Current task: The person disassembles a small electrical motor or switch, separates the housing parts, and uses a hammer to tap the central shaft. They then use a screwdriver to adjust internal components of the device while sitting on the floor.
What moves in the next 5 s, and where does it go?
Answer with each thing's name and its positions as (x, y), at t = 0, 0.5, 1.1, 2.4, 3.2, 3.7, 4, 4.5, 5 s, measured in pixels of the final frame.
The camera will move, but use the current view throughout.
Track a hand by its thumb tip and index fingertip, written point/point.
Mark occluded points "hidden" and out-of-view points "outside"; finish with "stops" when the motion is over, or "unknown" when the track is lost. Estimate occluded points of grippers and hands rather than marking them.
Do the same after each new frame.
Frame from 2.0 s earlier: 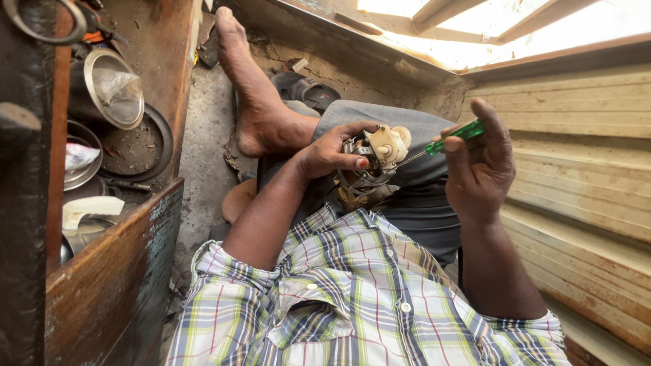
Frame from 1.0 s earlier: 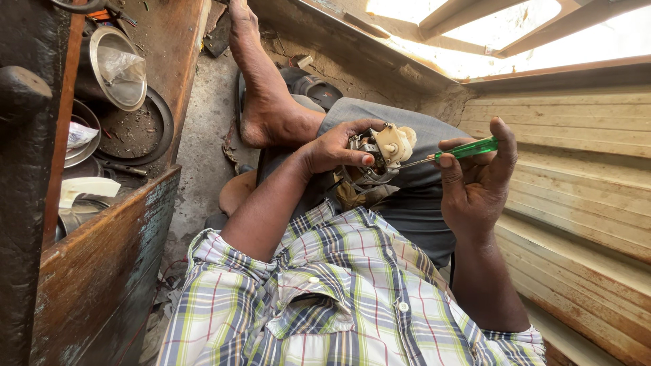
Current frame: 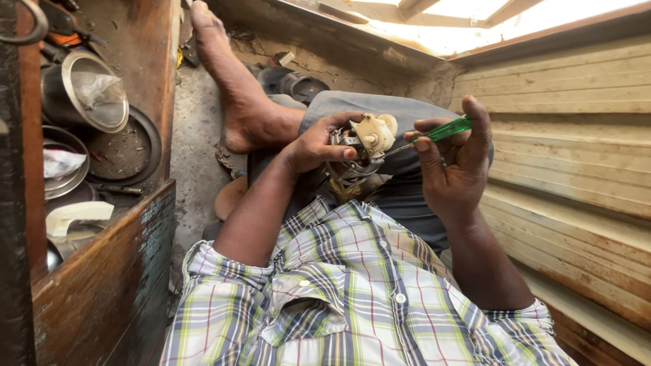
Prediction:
small electric motor with cream plastic gearbox: (363, 142) (363, 142) (362, 142) (350, 122) (366, 124) (367, 125) stops
green-handled screwdriver: (427, 138) (424, 138) (428, 136) (435, 150) (421, 159) (426, 159) (427, 163) stops
left hand: (353, 153)/(369, 119) (353, 154)/(370, 119) (352, 155)/(372, 121) (372, 146)/(354, 90) (392, 148)/(378, 96) (398, 131)/(373, 101) (399, 127)/(375, 102) (400, 128)/(383, 106) (398, 127)/(383, 107)
right hand: (421, 140)/(468, 104) (436, 132)/(465, 99) (431, 138)/(480, 98) (438, 165)/(452, 146) (420, 165)/(429, 155) (424, 164)/(433, 153) (424, 167)/(434, 157) stops

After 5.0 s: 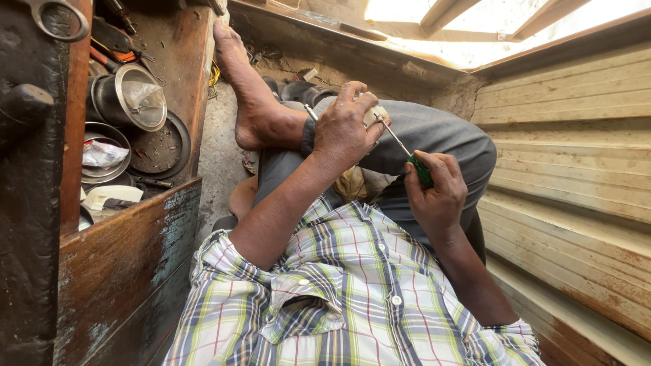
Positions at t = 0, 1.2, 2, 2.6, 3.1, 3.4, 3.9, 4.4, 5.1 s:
green-handled screwdriver: (409, 157) (410, 155) (411, 154) (419, 138) stops
left hand: (389, 124)/(374, 105) (382, 124)/(375, 113) (384, 122)/(377, 114) (385, 117)/(377, 107) (380, 114)/(371, 103) (382, 113)/(372, 104) (379, 112)/(370, 104) (377, 115)/(369, 99) (370, 109)/(368, 102)
right hand: (409, 164)/(417, 153) (409, 155)/(415, 149) (419, 153)/(413, 151) (423, 148)/(440, 138) (425, 149)/(444, 134) (424, 146)/(443, 131) (425, 147)/(437, 134) stops

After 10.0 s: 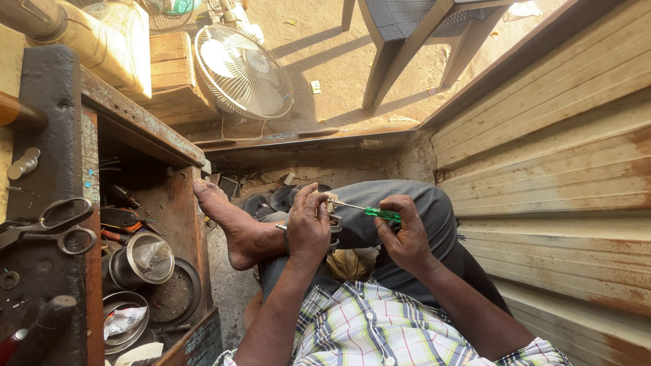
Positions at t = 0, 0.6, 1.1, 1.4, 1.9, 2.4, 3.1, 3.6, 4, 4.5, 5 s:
right hand: (377, 219)/(382, 205) (378, 221)/(382, 209) (381, 225)/(386, 196) (379, 222)/(384, 199) (377, 220)/(383, 197) (375, 220)/(385, 196) (375, 215)/(386, 194) (374, 216)/(383, 194) (378, 214)/(385, 193) (374, 215)/(383, 197) (368, 216)/(370, 211)

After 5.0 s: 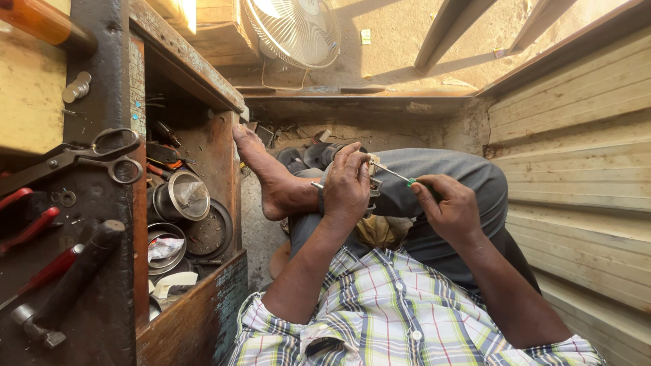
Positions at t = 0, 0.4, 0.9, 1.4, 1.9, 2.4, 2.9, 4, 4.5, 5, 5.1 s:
right hand: (414, 185)/(417, 179) (418, 188)/(434, 167) (420, 188)/(440, 163) (417, 186)/(434, 159) (416, 183)/(431, 165) (415, 182)/(420, 178) (425, 177)/(428, 166) (424, 178)/(432, 168) (417, 186)/(428, 173) (429, 180)/(435, 166) (432, 178)/(436, 167)

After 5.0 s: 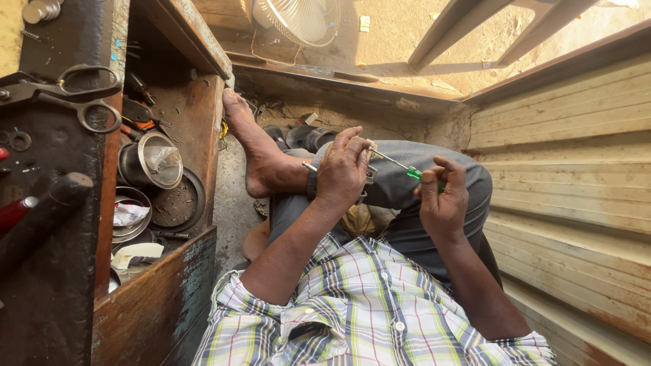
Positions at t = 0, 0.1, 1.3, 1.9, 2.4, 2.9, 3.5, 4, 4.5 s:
left hand: (369, 151)/(367, 145) (368, 151)/(367, 145) (360, 154)/(360, 147) (357, 151)/(351, 144) (356, 150)/(352, 145) (357, 153)/(356, 144) (357, 152)/(356, 145) (357, 152)/(356, 145) (353, 154)/(350, 143)

